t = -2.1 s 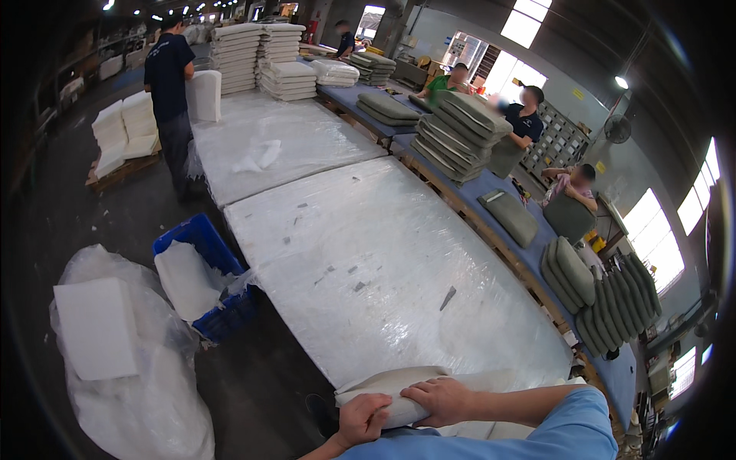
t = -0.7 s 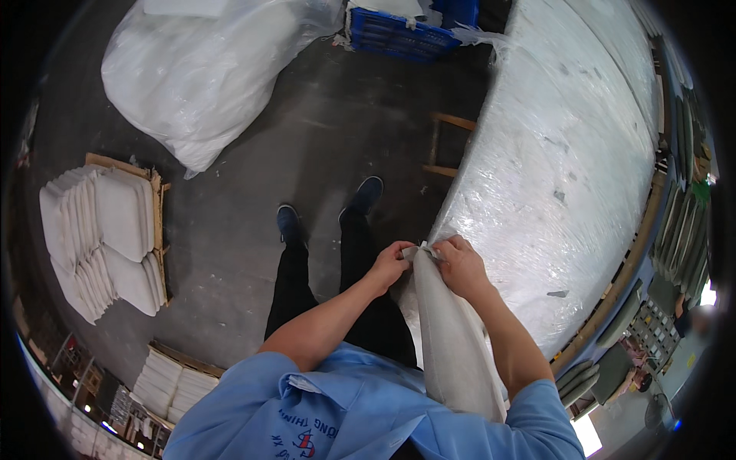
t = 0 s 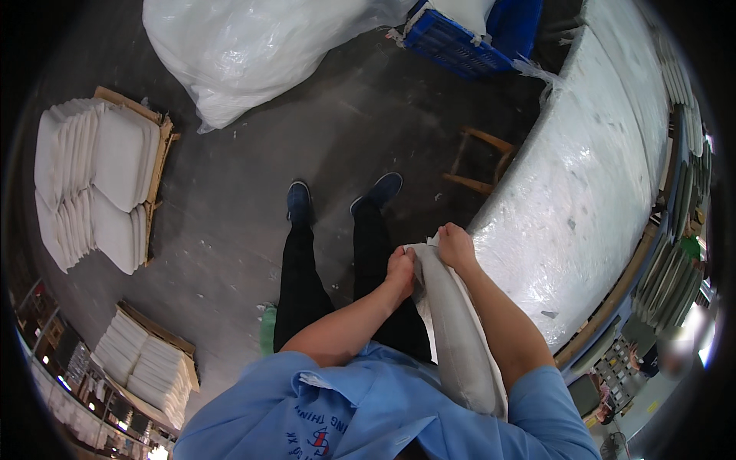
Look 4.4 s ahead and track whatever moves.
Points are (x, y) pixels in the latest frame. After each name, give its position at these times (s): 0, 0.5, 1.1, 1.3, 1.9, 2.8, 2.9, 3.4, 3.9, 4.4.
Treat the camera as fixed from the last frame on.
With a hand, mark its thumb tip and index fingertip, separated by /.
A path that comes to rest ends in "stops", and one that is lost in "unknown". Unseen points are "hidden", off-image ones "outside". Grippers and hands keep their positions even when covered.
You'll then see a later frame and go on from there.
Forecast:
foam cushion in light grey fabric cover: (458, 329) (454, 336) (451, 332) (445, 329) (449, 331) (452, 328) (446, 337) (435, 331) (430, 329) (438, 319)
left hand: (413, 244)/(419, 244) (415, 246)/(432, 249) (423, 235)/(435, 244) (418, 237)/(431, 247) (424, 241)/(435, 246) (471, 333)/(476, 343) (459, 311)/(469, 329) (407, 230)/(424, 244) (413, 236)/(429, 244) (417, 234)/(418, 239)
right hand: (438, 226)/(443, 234) (409, 240)/(430, 236) (426, 221)/(425, 221) (425, 225)/(424, 224) (424, 221)/(423, 220) (421, 217)/(421, 218) (420, 217)/(419, 218) stops

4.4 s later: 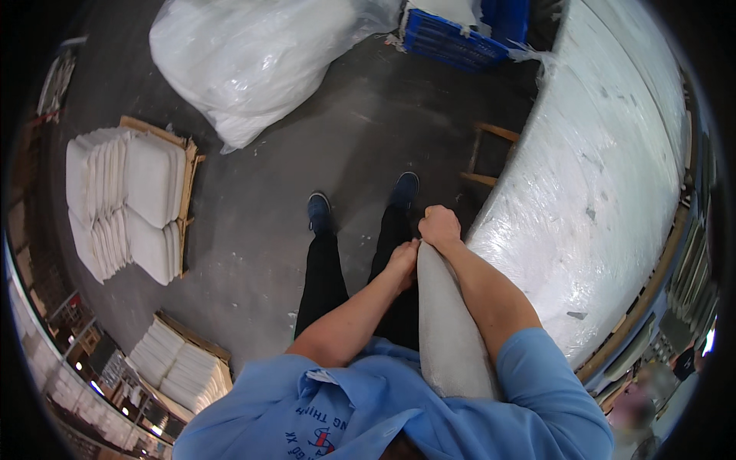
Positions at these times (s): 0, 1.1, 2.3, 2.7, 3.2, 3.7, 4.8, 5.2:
foam cushion in light grey fabric cover: (449, 322) (498, 381) (498, 372) (481, 339) (477, 324) (569, 362) (556, 374) (546, 368)
left hand: (422, 235)/(427, 240) (486, 335)/(487, 331) (590, 273)/(561, 282) (520, 248)/(501, 243) (552, 251)/(534, 259) (595, 397)/(614, 390) (580, 400)/(578, 386) (582, 408)/(566, 394)
right hand: (422, 218)/(427, 219) (551, 411)/(538, 397) (468, 421)/(461, 407) (459, 413)/(455, 401) (435, 400)/(436, 376) (510, 348)/(506, 328) (556, 403)/(561, 397) (562, 414)/(560, 411)

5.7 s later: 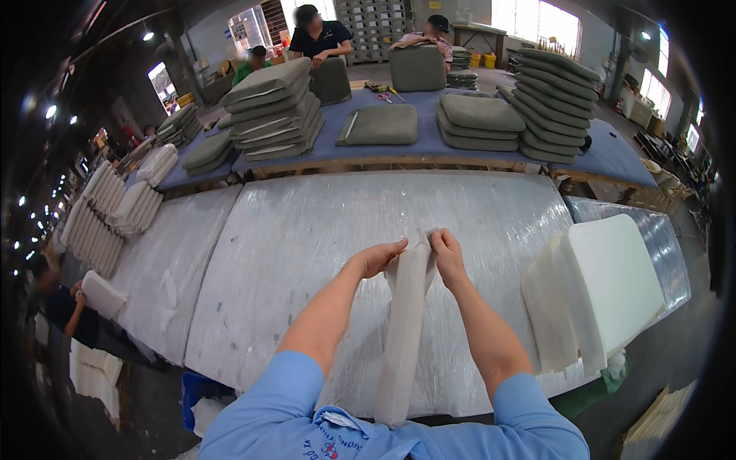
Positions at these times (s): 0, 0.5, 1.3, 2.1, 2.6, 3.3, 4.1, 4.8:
foam cushion in light grey fabric cover: (405, 325) (407, 328) (413, 336) (377, 311) (362, 291) (352, 326) (417, 326) (428, 326)
left hand: (408, 237)/(417, 257) (420, 242)/(427, 247) (439, 245)/(440, 257) (342, 223)/(346, 230) (296, 255)/(299, 256) (391, 338)/(381, 297) (414, 295)/(386, 258) (406, 293)/(408, 268)
right hand: (434, 230)/(428, 240) (437, 226)/(433, 240) (442, 226)/(450, 237) (391, 408)/(411, 362) (392, 333)/(416, 295) (420, 276)/(417, 277) (412, 242)/(381, 241) (423, 270)/(403, 256)

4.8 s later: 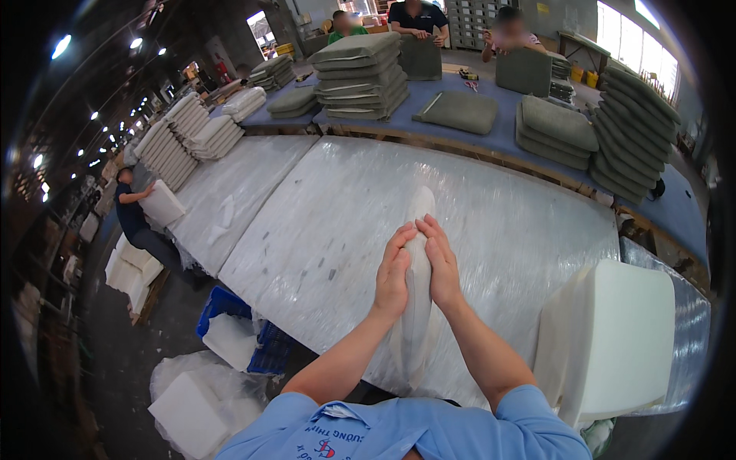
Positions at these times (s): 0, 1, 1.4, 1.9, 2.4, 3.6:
foam cushion in light grey fabric cover: (416, 293) (411, 303) (418, 301) (425, 303) (435, 299) (434, 305)
left hand: (404, 254)/(415, 234) (418, 230)/(418, 221) (424, 215)/(427, 218) (431, 228)/(439, 235) (442, 218)/(451, 230) (429, 212)/(431, 205)
right hand: (429, 240)/(418, 223) (414, 266)/(433, 240) (425, 231)/(431, 218) (427, 236)/(440, 221) (420, 350)/(461, 316) (424, 229)/(439, 212)

